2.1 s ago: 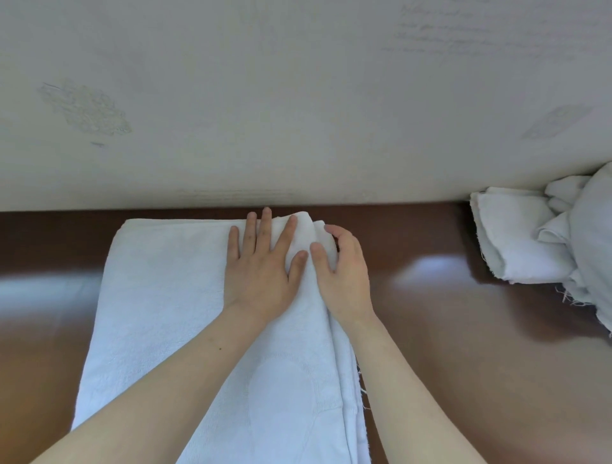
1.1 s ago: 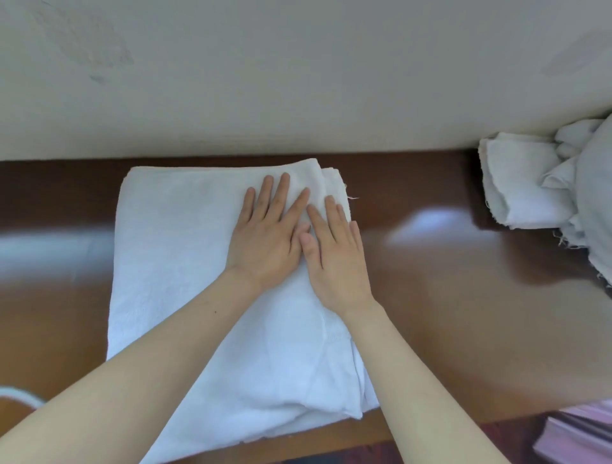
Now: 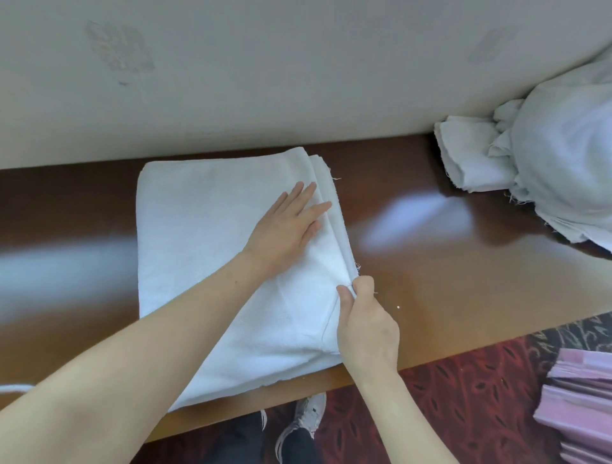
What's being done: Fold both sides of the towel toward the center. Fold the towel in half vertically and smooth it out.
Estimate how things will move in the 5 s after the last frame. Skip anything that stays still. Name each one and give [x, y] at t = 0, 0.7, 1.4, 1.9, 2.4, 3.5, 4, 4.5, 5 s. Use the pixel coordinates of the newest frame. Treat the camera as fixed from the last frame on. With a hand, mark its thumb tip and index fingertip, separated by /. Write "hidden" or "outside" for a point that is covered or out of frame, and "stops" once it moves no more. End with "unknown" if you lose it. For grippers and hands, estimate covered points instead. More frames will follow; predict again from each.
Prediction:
white embossed towel: [244, 273] [260, 264] [258, 270] [258, 272] [261, 272] [265, 268] [268, 286] [270, 292] [268, 295]
left hand: [316, 219]/[323, 205] [351, 159]/[322, 177] [375, 203]/[347, 203] [338, 211]/[340, 174] [342, 197]/[348, 169] [229, 359]/[222, 317] [253, 422]/[240, 357] [248, 422]/[236, 376] [248, 404]/[198, 386]
right hand: [342, 285]/[351, 292] [362, 297]/[367, 306] [367, 305]/[369, 314] [316, 265]/[339, 240] [322, 289]/[351, 262] [290, 346]/[291, 296] [295, 407]/[285, 335] [312, 392]/[292, 348] [309, 361]/[288, 336]

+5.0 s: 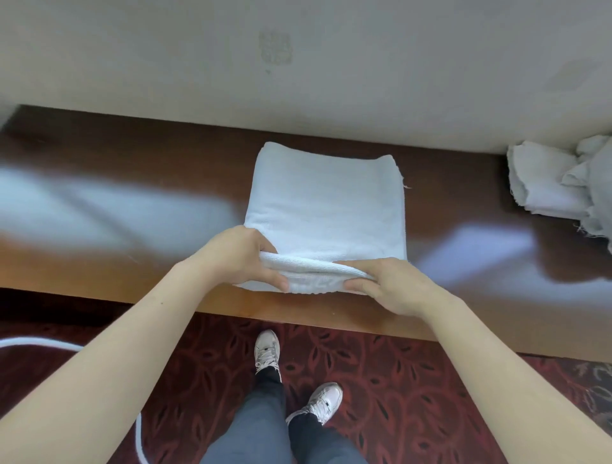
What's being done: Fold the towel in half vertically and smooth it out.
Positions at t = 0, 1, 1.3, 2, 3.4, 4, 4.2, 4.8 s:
white embossed towel: [327, 222] [324, 176] [330, 181] [337, 166] [333, 163] [334, 155] stops
left hand: [294, 288]/[261, 273] [306, 138]/[286, 157] [301, 80]/[298, 119] [306, 114]/[302, 121] [296, 117]/[283, 131] [294, 116]/[275, 126] [291, 120]/[270, 130] [320, 130]/[324, 119]
right hand: [344, 279]/[333, 261] [343, 156]/[356, 170] [348, 152]/[367, 163] [356, 140]/[362, 152] [377, 121]/[389, 147] [322, 137]/[334, 120] [325, 136]/[338, 118] [334, 137]/[339, 121]

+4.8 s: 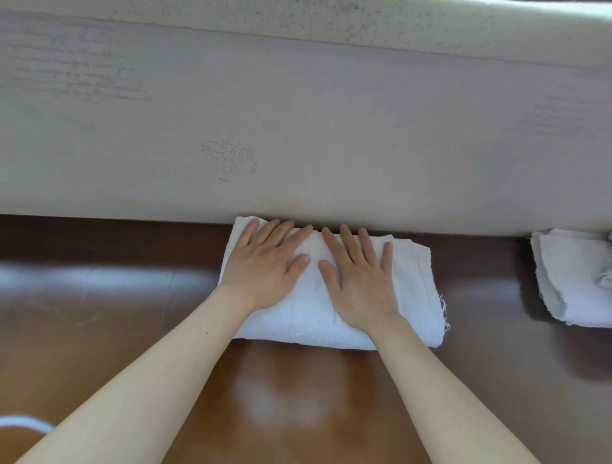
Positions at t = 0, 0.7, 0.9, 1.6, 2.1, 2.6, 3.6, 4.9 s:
white embossed towel: [327, 287] [327, 289] [324, 289] [328, 288] [308, 301] [214, 344] [152, 374] [125, 315]
left hand: [305, 253]/[308, 222] [298, 243]/[293, 224] [297, 243]/[293, 226] [296, 242]/[288, 232] [271, 261]/[261, 248] [154, 327]/[145, 320] [110, 340]/[91, 395] [114, 293]/[101, 249]
right hand: [325, 260]/[329, 227] [313, 276]/[324, 238] [367, 277]/[380, 242] [378, 271]/[389, 238] [345, 280]/[369, 247] [209, 307]/[244, 257] [132, 319]/[136, 272] [178, 282]/[195, 243]

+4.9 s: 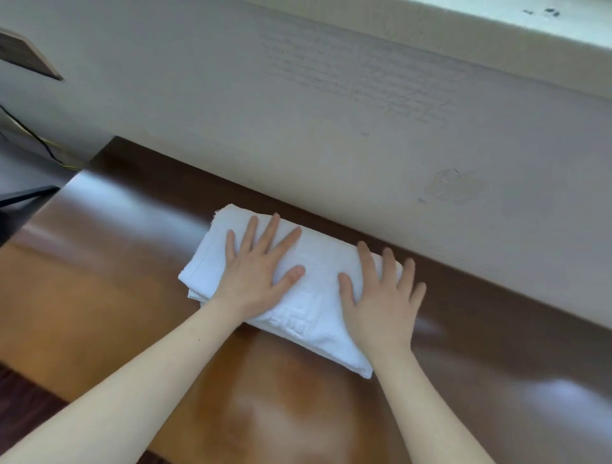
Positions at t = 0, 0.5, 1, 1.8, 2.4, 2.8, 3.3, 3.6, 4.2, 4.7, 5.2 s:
white embossed towel: [296, 285] [261, 263] [155, 192] [131, 179] [124, 175] [123, 174] [128, 178] [133, 181] [121, 177] [83, 137] [107, 198]
left hand: [301, 264]/[296, 225] [271, 251]/[266, 209] [158, 179]/[159, 147] [136, 165]/[138, 136] [101, 167]/[105, 134] [127, 169]/[131, 138] [104, 160]/[108, 134] [95, 139]/[89, 143] [73, 123]/[80, 141] [11, 127]/[23, 95] [65, 175]/[90, 160]
right hand: [346, 274]/[365, 246] [302, 259]/[339, 230] [187, 187]/[223, 167] [166, 172]/[198, 157] [143, 185]/[167, 156] [141, 174]/[172, 153] [152, 178]/[166, 154] [168, 171]/[207, 159] [152, 156]/[202, 166] [119, 192]/[145, 130] [119, 209]/[161, 200]

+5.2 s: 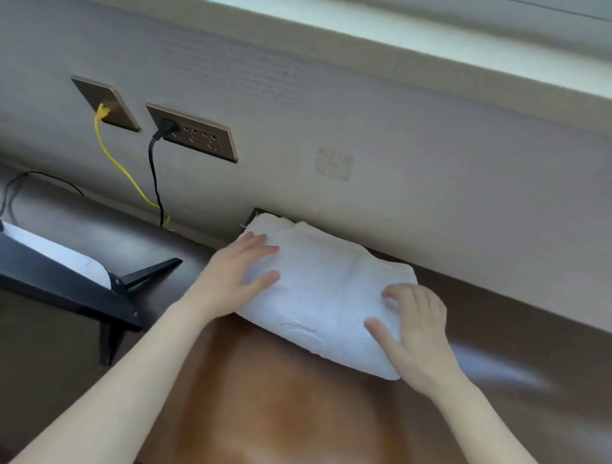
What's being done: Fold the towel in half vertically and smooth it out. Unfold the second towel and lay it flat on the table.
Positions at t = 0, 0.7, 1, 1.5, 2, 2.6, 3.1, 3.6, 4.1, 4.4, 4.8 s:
white embossed towel: [325, 297] [314, 279] [316, 276] [320, 265] [313, 276] [312, 268] [315, 272] [312, 268] stops
left hand: [276, 271]/[278, 247] [302, 254]/[292, 226] [291, 240]/[277, 224] [260, 204]/[243, 202] [263, 222]/[248, 208] [321, 254]/[322, 228] [311, 251]/[298, 220] [373, 280]/[358, 243] outside outside unknown
right hand: [366, 317]/[382, 296] [369, 261]/[396, 243] [378, 260]/[404, 252] [392, 267]/[413, 252] [397, 264]/[412, 263] [335, 265]/[343, 239] [366, 273]/[390, 247] [386, 283]/[404, 259] outside outside unknown

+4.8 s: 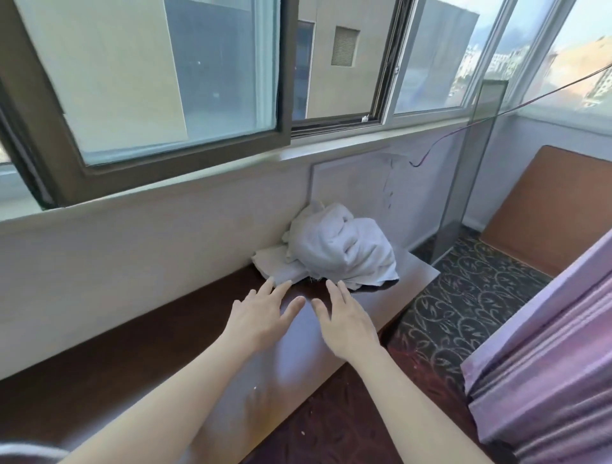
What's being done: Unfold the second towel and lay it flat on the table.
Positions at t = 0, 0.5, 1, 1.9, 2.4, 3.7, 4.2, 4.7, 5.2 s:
white frayed towel: [330, 239] [330, 239] [331, 236] [322, 229] [194, 345] outside outside [102, 437] [106, 430]
left hand: [302, 297]/[290, 278] [344, 260]/[336, 250] [356, 232]/[339, 224] [320, 202]/[312, 202] [179, 267]/[171, 254] outside/[1, 411] outside outside outside
right hand: [314, 300]/[329, 279] [359, 268]/[368, 259] [357, 234]/[355, 225] [326, 207]/[324, 196] [201, 263]/[199, 253] [76, 456]/[113, 410] [157, 393]/[173, 390] [195, 310]/[209, 307] [198, 363]/[210, 357]

